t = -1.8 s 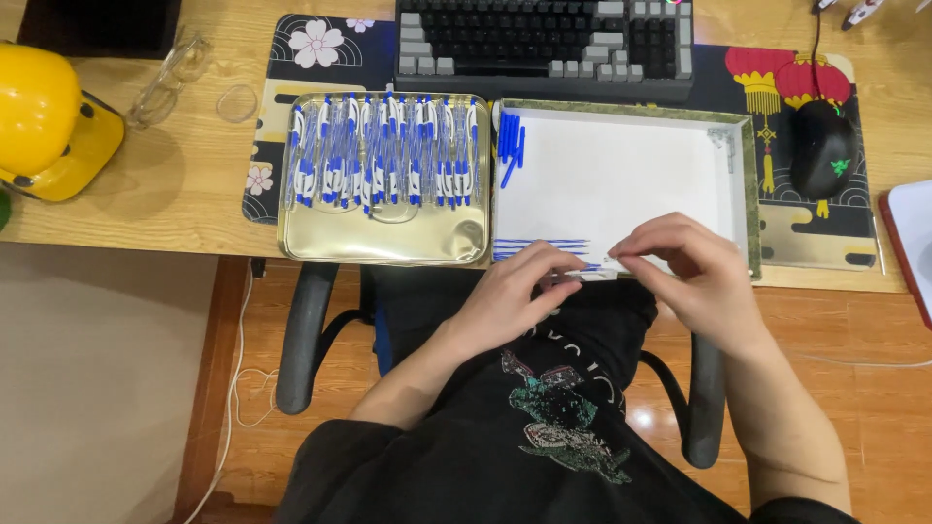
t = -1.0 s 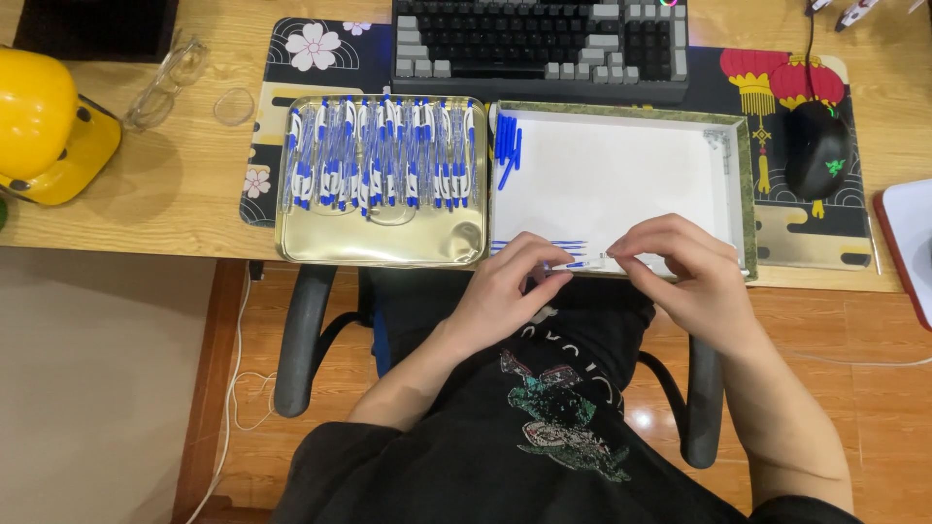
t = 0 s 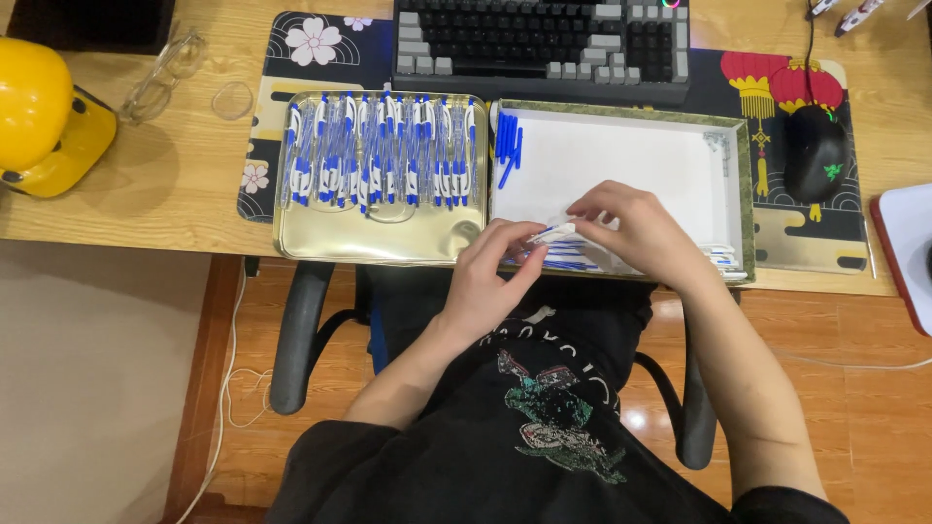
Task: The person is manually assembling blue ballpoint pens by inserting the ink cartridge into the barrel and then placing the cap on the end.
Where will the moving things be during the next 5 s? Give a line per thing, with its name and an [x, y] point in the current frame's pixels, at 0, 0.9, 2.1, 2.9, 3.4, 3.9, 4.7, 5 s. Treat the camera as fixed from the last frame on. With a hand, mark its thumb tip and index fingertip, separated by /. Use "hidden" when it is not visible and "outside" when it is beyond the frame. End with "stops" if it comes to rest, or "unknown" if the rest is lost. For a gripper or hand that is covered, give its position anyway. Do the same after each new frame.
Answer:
clear pen barrel with white clip: [545, 237] [525, 231] [517, 241] [509, 259] [508, 253] [516, 259] [514, 258] [507, 254]
blue pen cap: hidden hidden hidden hidden hidden hidden [556, 190] [576, 201]
left hand: [545, 250]/[545, 229] [530, 244]/[526, 226] [531, 241]/[544, 215] [547, 257]/[549, 251] [536, 249]/[540, 238] [546, 256]/[552, 247] [543, 256]/[549, 248] [540, 248]/[548, 237]
right hand: [574, 225]/[571, 214] [558, 254]/[562, 245] [597, 237]/[603, 210] [610, 230]/[625, 225] [547, 230]/[540, 174] [539, 185]/[522, 151] [572, 192]/[571, 185] [569, 208]/[573, 177]

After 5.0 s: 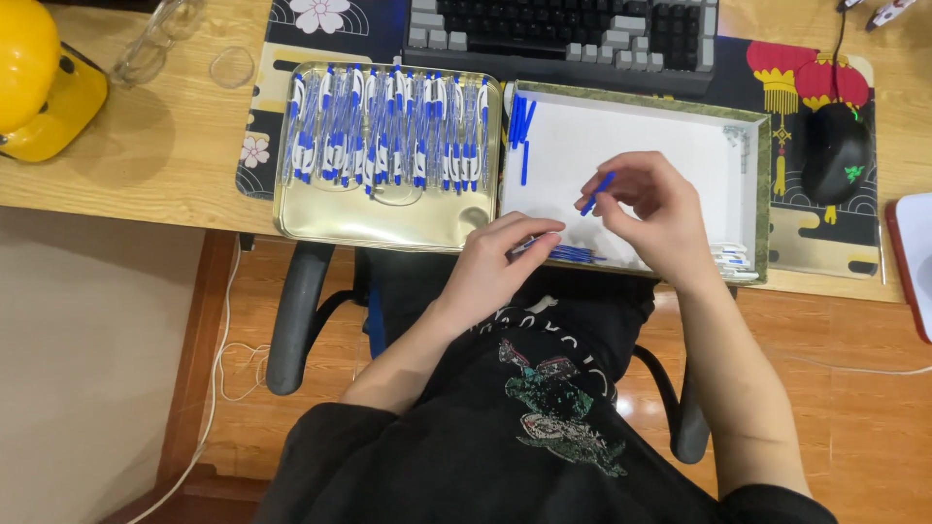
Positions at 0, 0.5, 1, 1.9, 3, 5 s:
clear pen barrel with white clip: [521, 246] [526, 253] [527, 252] [538, 257] [510, 267] [263, 108]
blue pen cap: [597, 194] [584, 235] [582, 237] [568, 253] hidden [243, 152]
left hand: [557, 241]/[566, 230] [562, 248]/[568, 237] [561, 252]/[565, 239] [568, 261]/[572, 244] [523, 228]/[516, 264] [261, 138]/[247, 132]
right hand: [589, 201]/[596, 168] [582, 236]/[587, 223] [588, 236]/[588, 224] [572, 261]/[569, 251] [836, 132]/[835, 159] unknown

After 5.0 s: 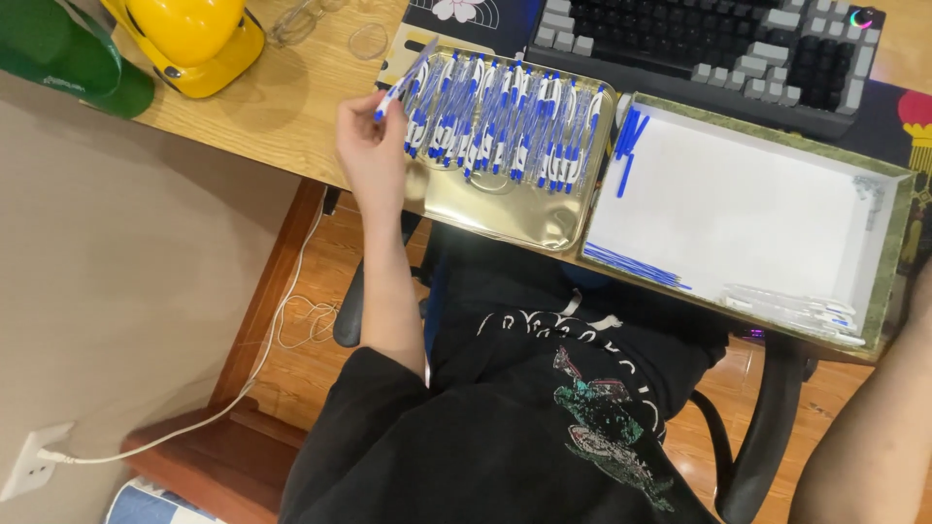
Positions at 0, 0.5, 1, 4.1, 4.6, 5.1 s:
clear pen barrel with white clip: [405, 80] [419, 98] [425, 103] hidden hidden hidden
blue pen cap: [379, 116] [407, 136] hidden hidden hidden hidden
left hand: [397, 107]/[387, 100] [423, 116]/[410, 119] [428, 126]/[416, 119] [544, 281]/[527, 278] [541, 285]/[550, 275] [541, 285]/[546, 275]

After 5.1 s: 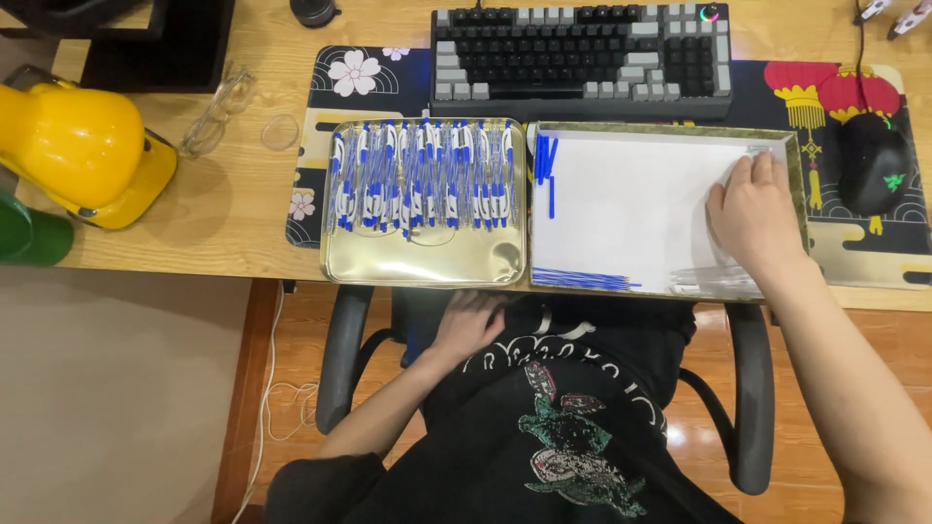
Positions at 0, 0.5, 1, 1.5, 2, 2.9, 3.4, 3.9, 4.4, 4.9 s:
clear pen barrel with white clip: [508, 304] [513, 305] [518, 307] [595, 367] [586, 295] [597, 312] [588, 301] [583, 287] [580, 286] [540, 270]
left hand: [502, 312]/[504, 301] [502, 311]/[503, 301] [503, 322]/[510, 309] [575, 383]/[578, 374] [606, 299]/[623, 300] [623, 313]/[632, 295] [609, 307]/[610, 287] [600, 292]/[601, 279] [600, 291]/[599, 277] [569, 271]/[571, 260]
right hand: [718, 185]/[749, 155] [715, 189]/[739, 157] [717, 191]/[742, 155] [741, 166]/[739, 163] [720, 201]/[722, 188] [634, 313]/[631, 301] [622, 308]/[617, 291] [596, 279]/[597, 268] [601, 283]/[603, 273] [645, 282]/[638, 281]

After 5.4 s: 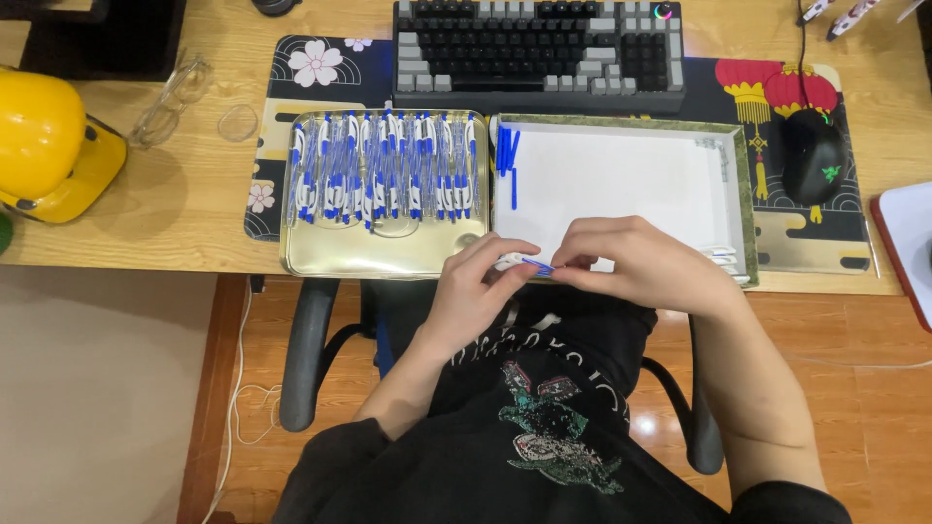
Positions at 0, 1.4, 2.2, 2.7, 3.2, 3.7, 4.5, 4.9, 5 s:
clear pen barrel with white clip: [505, 263] [509, 254] [520, 262] [522, 262] [522, 262] [521, 261] [554, 299] [552, 304] [547, 297]
blue pen cap: hidden hidden hidden hidden [566, 191] [569, 241] [610, 290] [608, 299] [602, 291]
left hand: [531, 264]/[537, 250] [533, 253]/[530, 240] [538, 261]/[538, 251] [540, 261]/[540, 252] [539, 263]/[540, 253] [541, 261]/[545, 249] [578, 304]/[582, 289] stops
right hand: [557, 281]/[552, 280] [552, 186]/[541, 166] [542, 184]/[519, 167] [547, 186]/[522, 163] [575, 191]/[578, 185] [569, 251]/[560, 237] [595, 298]/[598, 279] [590, 307]/[595, 285] [600, 299]/[605, 283]

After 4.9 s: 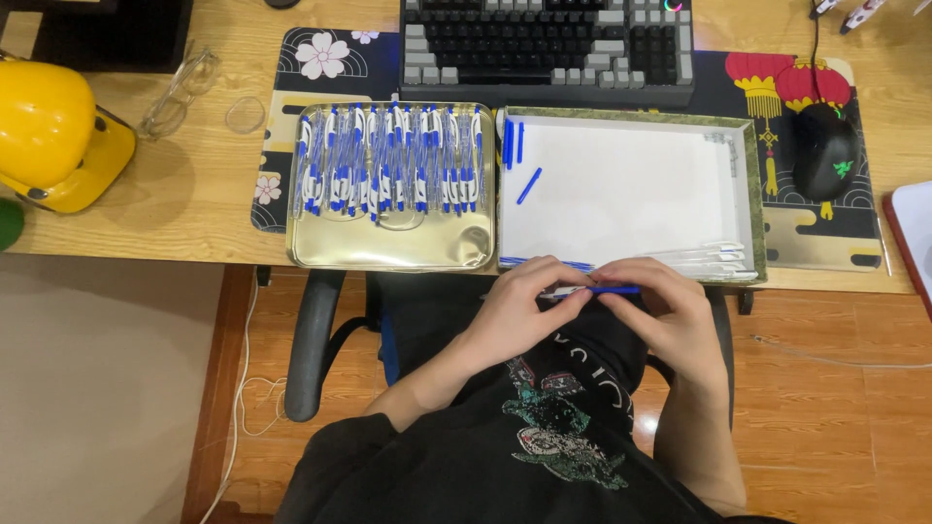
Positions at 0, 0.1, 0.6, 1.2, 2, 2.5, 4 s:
clear pen barrel with white clip: [558, 294] [553, 287] [554, 287] [551, 293] [566, 284] [550, 272] [297, 164]
blue pen cap: [615, 290] [608, 281] [599, 283] [585, 288] [594, 270] [586, 271] [294, 195]
left hand: [585, 294]/[591, 280] [581, 290]/[585, 278] [583, 290]/[586, 278] [588, 294]/[592, 279] [588, 298]/[588, 268] [563, 276]/[584, 254] [305, 172]/[299, 172]
right hand: [596, 297]/[601, 275] [606, 289]/[612, 273] [617, 285]/[617, 277] [586, 294]/[588, 286] [627, 281]/[618, 246] [631, 276]/[624, 246] [600, 282]/[584, 272]

